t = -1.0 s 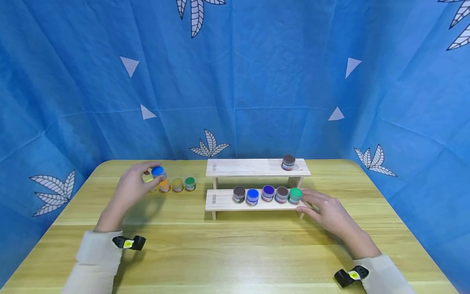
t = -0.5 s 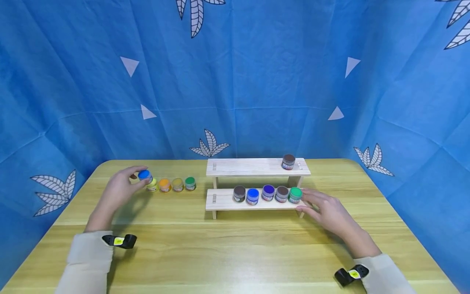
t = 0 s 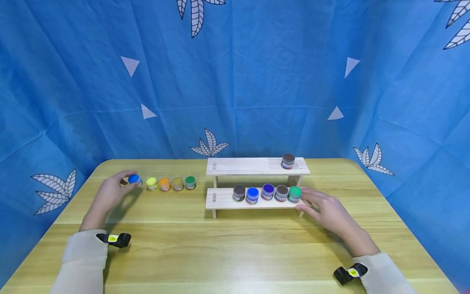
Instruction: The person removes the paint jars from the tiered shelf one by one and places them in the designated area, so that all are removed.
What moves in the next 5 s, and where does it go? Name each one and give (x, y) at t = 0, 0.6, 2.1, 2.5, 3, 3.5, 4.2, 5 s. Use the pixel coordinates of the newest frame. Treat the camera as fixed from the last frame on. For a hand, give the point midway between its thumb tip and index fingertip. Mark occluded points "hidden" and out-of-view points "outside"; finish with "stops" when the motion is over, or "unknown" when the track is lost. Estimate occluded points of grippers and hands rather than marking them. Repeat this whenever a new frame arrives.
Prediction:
left hand: (142, 176) (145, 179) (150, 170) (165, 166) (196, 162) (229, 161) (264, 163) (288, 159)

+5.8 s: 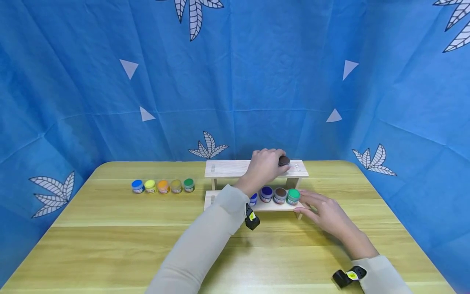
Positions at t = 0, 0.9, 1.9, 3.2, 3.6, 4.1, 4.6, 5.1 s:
brown paint jar: (283, 162) (252, 161) (194, 164) (140, 174) (130, 177) (120, 182) (122, 186) (123, 186)
left hand: (288, 160) (259, 160) (202, 162) (147, 171) (136, 173) (126, 178) (128, 183) (128, 183)

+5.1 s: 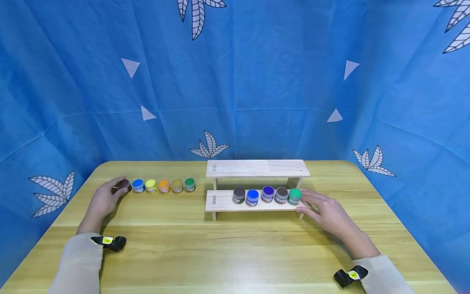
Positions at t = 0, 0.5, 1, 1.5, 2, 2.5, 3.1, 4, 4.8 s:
dark brown paint jar: (239, 195) (239, 195) (239, 195) (239, 195) (239, 195) (239, 195) (239, 195) (236, 197) (219, 197)
left hand: (129, 182) (130, 177) (145, 168) (166, 171) (189, 180) (217, 188) (238, 192) (242, 195) (225, 196)

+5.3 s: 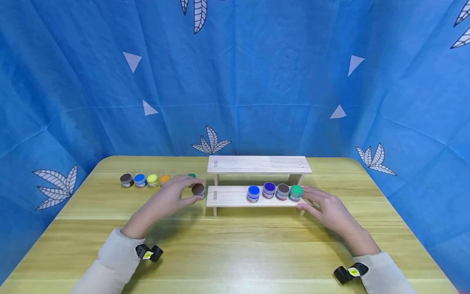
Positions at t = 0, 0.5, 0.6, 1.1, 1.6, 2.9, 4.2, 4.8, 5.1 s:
dark brown paint jar: (198, 191) (186, 195) (185, 196) stops
left hand: (206, 190) (193, 194) (191, 195) (189, 197) (188, 196) (198, 191) (249, 191) (259, 191) (259, 192)

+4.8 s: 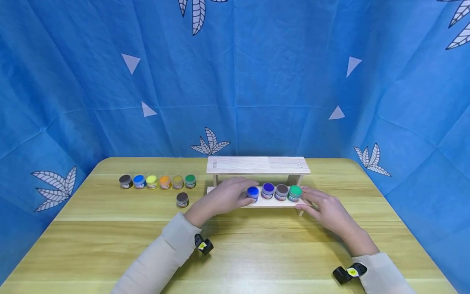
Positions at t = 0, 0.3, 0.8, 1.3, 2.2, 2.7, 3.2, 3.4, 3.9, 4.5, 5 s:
royal blue paint jar: (253, 194) (253, 194) (247, 195) (229, 193) (188, 190) (170, 190) (165, 193) (165, 196) (165, 199) stops
left hand: (258, 191) (258, 193) (253, 194) (236, 192) (196, 189) (177, 187) (172, 190) (172, 192) (172, 195) (173, 195) (178, 191)

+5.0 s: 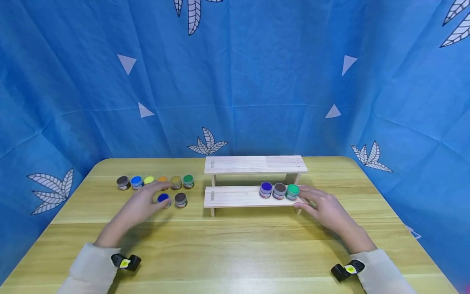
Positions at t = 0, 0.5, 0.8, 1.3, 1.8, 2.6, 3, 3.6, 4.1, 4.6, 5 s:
purple paint jar: (266, 189) (266, 189) (266, 189) (266, 189) (266, 189) (266, 191) (265, 191) (252, 193) (227, 191) (199, 189) (176, 187)
left hand: (176, 191) (194, 192) (209, 190) (235, 190) (255, 189) (271, 189) (270, 190) (257, 193) (233, 190) (205, 188) (183, 186)

